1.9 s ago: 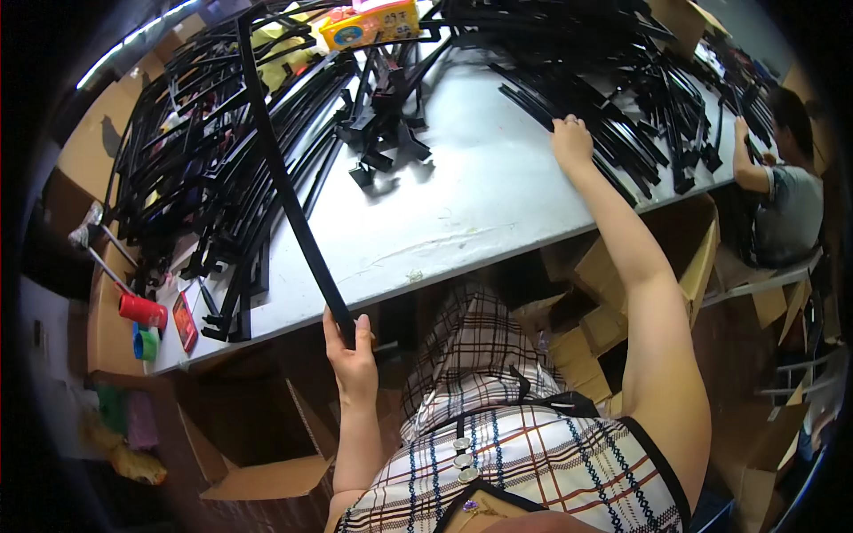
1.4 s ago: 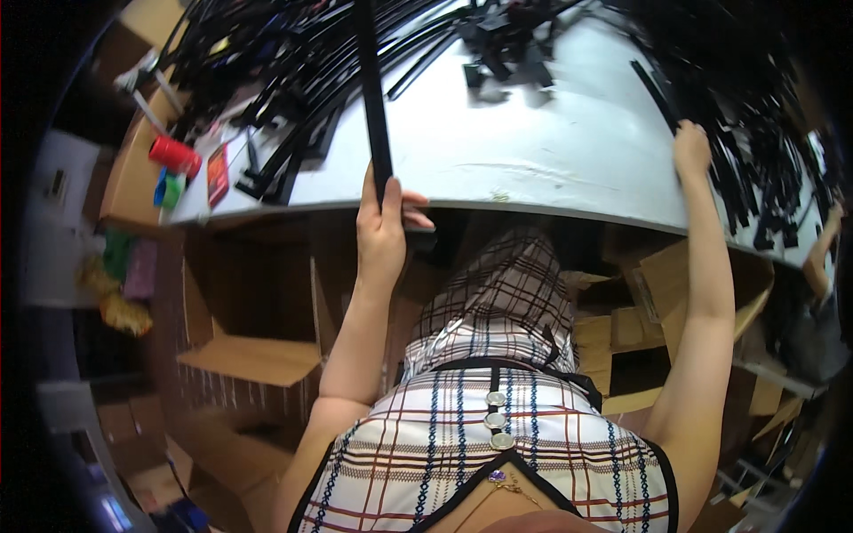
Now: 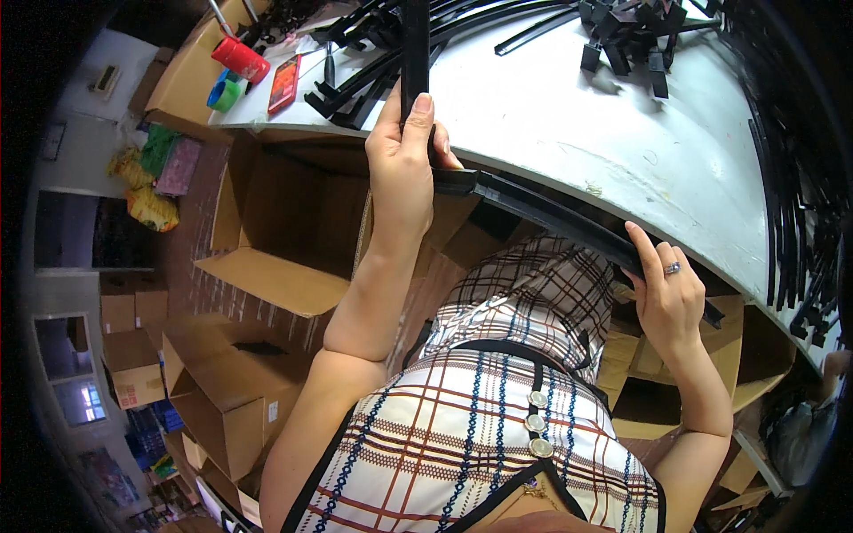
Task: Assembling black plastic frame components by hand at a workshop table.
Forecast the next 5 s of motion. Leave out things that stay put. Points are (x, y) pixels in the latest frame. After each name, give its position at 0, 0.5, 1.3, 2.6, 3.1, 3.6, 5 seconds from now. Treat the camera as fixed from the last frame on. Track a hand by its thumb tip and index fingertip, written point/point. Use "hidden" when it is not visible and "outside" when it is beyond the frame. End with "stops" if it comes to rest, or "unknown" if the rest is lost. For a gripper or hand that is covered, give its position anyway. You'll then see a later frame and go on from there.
long black plastic strip with corner connector: (416, 33) (433, 31) (435, 33) (475, 32) (490, 6) (243, 8) (204, 75)
straight black plastic strip: (593, 235) (593, 234) (596, 236) (612, 243) (613, 247) (536, 152) (496, 166)
left hand: (424, 97)/(439, 104) (437, 94)/(454, 95) (441, 98)/(441, 68) (475, 109)/(469, 78) (465, 117)/(457, 85) (301, 148)/(303, 127) (278, 195)/(278, 178)
right hand: (638, 272)/(636, 221) (637, 271)/(638, 223) (637, 275)/(638, 229) (657, 278)/(656, 237) (617, 272)/(625, 234) (710, 150)/(711, 139) (652, 158)/(677, 154)

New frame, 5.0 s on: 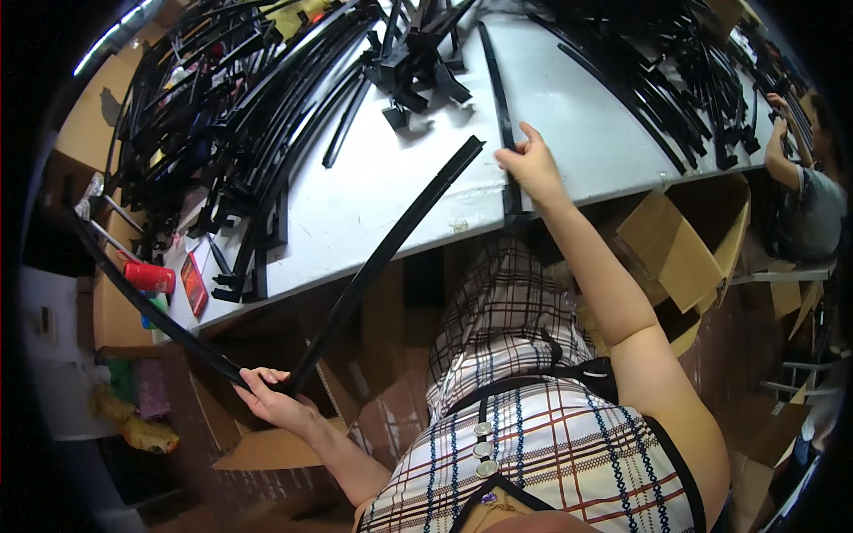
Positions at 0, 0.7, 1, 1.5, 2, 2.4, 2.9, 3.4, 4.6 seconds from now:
long black plastic strip with corner connector: (140, 304) (160, 251) (171, 234) (174, 218) (174, 246) (179, 241) (179, 241) (186, 255) (144, 250)
straight black plastic strip: (384, 253) (421, 287) (421, 290) (432, 289) (426, 344) (446, 335) (444, 336) (439, 354) (442, 339)
long black plastic strip with corner connector: (503, 113) (578, 156) (583, 168) (577, 172) (557, 168) (559, 173) (559, 178) (578, 187) (635, 172)
left hand: (242, 371)/(236, 358) (257, 354)/(239, 337) (263, 344)/(250, 331) (263, 331)/(255, 318) (250, 359)/(235, 339) (253, 356)/(236, 334) (245, 357)/(238, 342) (242, 355)/(241, 348) (229, 340)/(227, 325)
right hand: (494, 152)/(516, 129) (599, 215)/(550, 224) (581, 255)/(570, 258) (648, 248)/(608, 259) (573, 230)/(558, 233) (573, 230)/(558, 236) (569, 240)/(556, 246) (569, 265)/(557, 262) (611, 254)/(592, 254)

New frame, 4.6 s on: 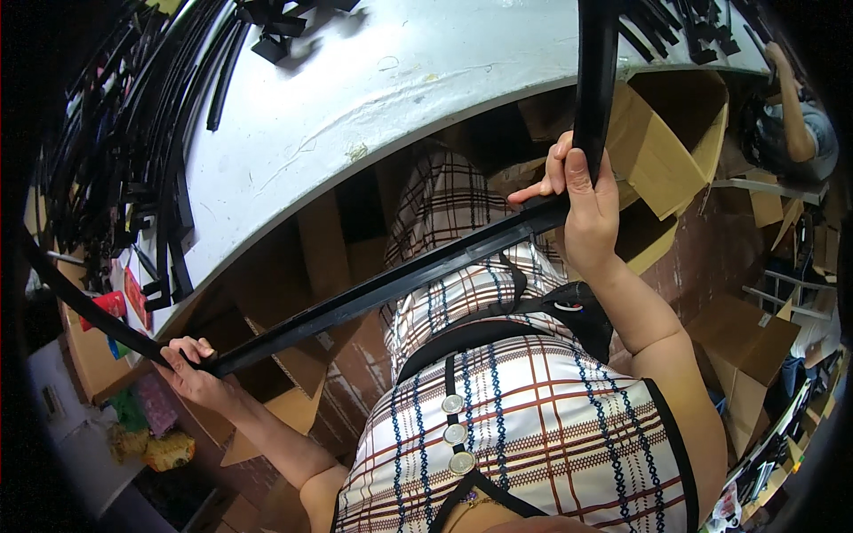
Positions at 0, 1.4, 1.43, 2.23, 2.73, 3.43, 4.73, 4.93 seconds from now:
long black plastic strip with corner connector: (73, 296) (155, 23) (156, 26) outside outside outside stops
straight black plastic strip: (380, 288) (231, 285) (225, 289) (167, 133) (159, 148) stops
long black plastic strip with corner connector: (597, 47) (526, 143) (525, 152) (431, 120) (423, 122) (383, 124) stops
straight black plastic strip: hidden hidden hidden hidden (716, 3) (702, 38) (640, 68) (648, 83)
black plastic corner connector: hidden hidden hidden hidden (726, 66) (662, 109) (533, 186) (473, 177)
left hand: (166, 352)/(161, 336) (84, 198)/(82, 180) (83, 191)/(81, 173) (344, 193)/(347, 148) (370, 186)/(372, 148) (461, 250)/(479, 228) (521, 197)/(527, 170) (460, 219)/(491, 197)
right hand: (577, 152)/(550, 153) (471, 223)/(445, 214) (461, 238)/(436, 227) (346, 166)/(316, 193) (710, 60)/(720, 66) (655, 122)/(671, 92) (603, 157)/(563, 126) (642, 155)/(586, 117)

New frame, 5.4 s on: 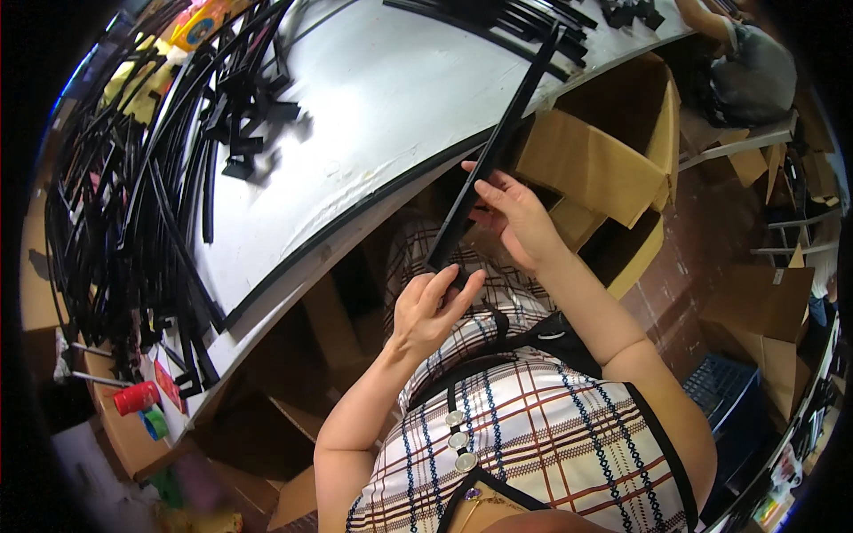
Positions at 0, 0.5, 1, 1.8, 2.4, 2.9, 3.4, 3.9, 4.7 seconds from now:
straight black plastic strip: (501, 136) (491, 141) (509, 238) (501, 245) (507, 189) (510, 161) (466, 181) (461, 195) (453, 200)
black plastic corner connector: (441, 266) (435, 280) (392, 309) (370, 355) (281, 399) (362, 333) (365, 325) (371, 336) (366, 345)
left hand: (449, 291)/(481, 275) (421, 271)/(408, 239) (402, 313)/(410, 283) (385, 341)/(385, 291) (271, 389)/(288, 363) (348, 336)/(361, 324) (352, 313)/(361, 323) (371, 301)/(376, 319) (364, 320)/(369, 324)
right hand: (484, 184)/(469, 166) (471, 189)/(460, 179) (450, 296)/(430, 268) (430, 305)/(432, 299) (550, 131)/(539, 115) outside (571, 5)/(561, 18) outside/(568, 14) outside/(584, 11)

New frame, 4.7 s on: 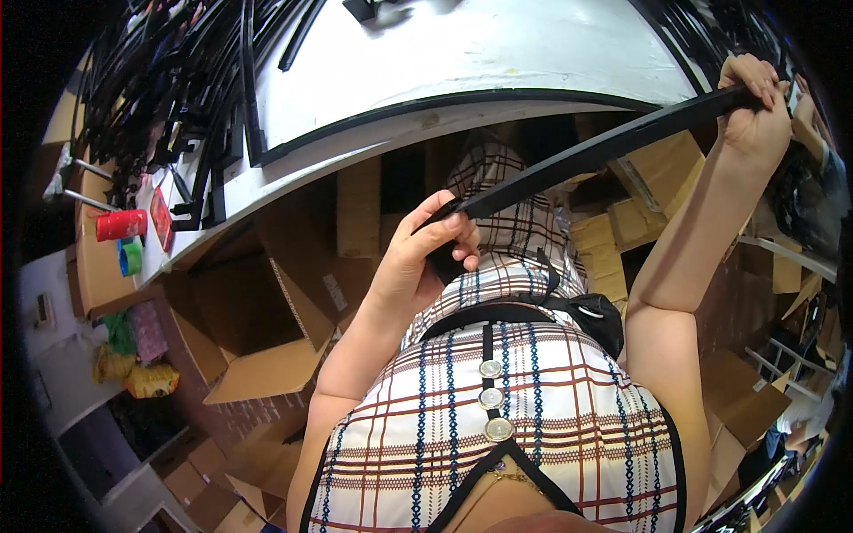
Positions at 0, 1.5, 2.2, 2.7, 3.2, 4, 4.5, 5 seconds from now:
straight black plastic strip: (613, 144) (569, 125) (549, 136) (549, 133) (554, 134) (645, 10) outside hidden
black plastic corner connector: (440, 240) (357, 192) (345, 213) (342, 205) (360, 217) (489, 114) (537, 44) (538, 19)
left hand: (453, 211)/(452, 218) (347, 185)/(381, 177) (347, 207)/(357, 184) (345, 195)/(361, 178) (359, 213)/(369, 193) (529, 135)/(495, 83) (428, 138)/(397, 99) (353, 164)/(327, 136)
right hand: (775, 71)/(774, 84) (750, 90)/(748, 101) (734, 88)/(725, 92) (724, 87)/(714, 88) (718, 78)/(711, 82) outside outside outside

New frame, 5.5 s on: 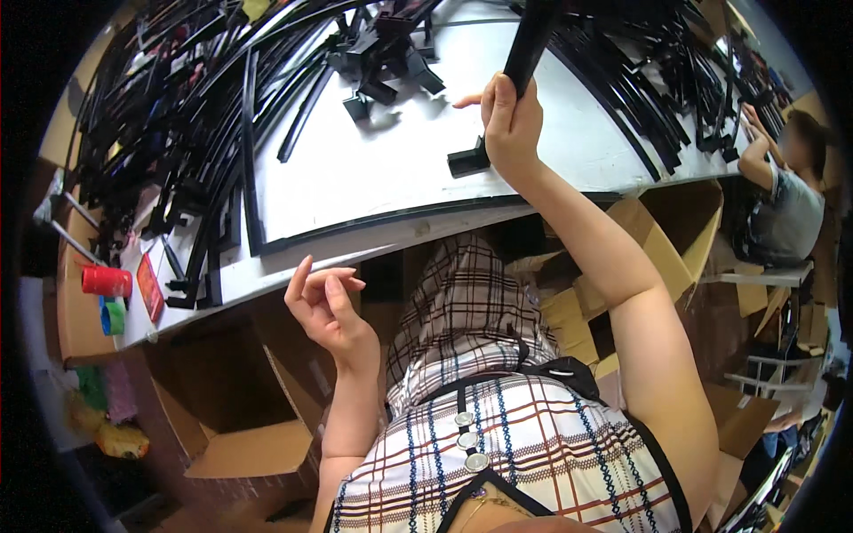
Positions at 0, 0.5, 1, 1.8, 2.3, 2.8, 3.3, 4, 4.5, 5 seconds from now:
long black plastic strip with corner connector: (353, 5) (353, 5) (353, 5) (353, 5) outside (391, 3) (370, 3) (369, 5) outside outside
straight black plastic strip: (248, 153) (248, 153) (248, 153) (248, 153) (249, 149) (254, 151) (245, 150) (234, 156) (231, 140) (192, 125)
long black plastic strip with corner connector: (433, 209) (433, 209) (433, 209) (451, 202) (459, 219) (453, 225) (443, 227) (436, 232) (416, 256) (414, 254)
straight black plastic strip: (526, 53) (653, 126) (595, 153) (673, 156) (671, 152) (641, 144) (615, 140) (605, 134) (625, 153) (686, 128)
black plastic corner connector: (472, 160) (531, 229) (517, 252) (627, 226) (633, 225) (630, 234) (617, 233) (606, 231) (592, 268) (600, 263)
left hand: (330, 279)/(305, 256) (478, 269)/(459, 220) (487, 253)/(492, 235) (529, 206)/(530, 189) (527, 229)/(554, 210) (515, 235)/(542, 220) (510, 236)/(531, 221) (501, 247)/(526, 232) (518, 213)/(540, 183) (514, 1)/outside
right hand: (491, 79)/(485, 87) (649, 114)/(621, 128) (604, 170)/(568, 139) (672, 185)/(648, 169) (672, 176)/(646, 163) (649, 174)/(627, 172) (626, 168)/(604, 172) (616, 173)/(595, 176) (619, 216)/(596, 211) (641, 235)/(619, 217)

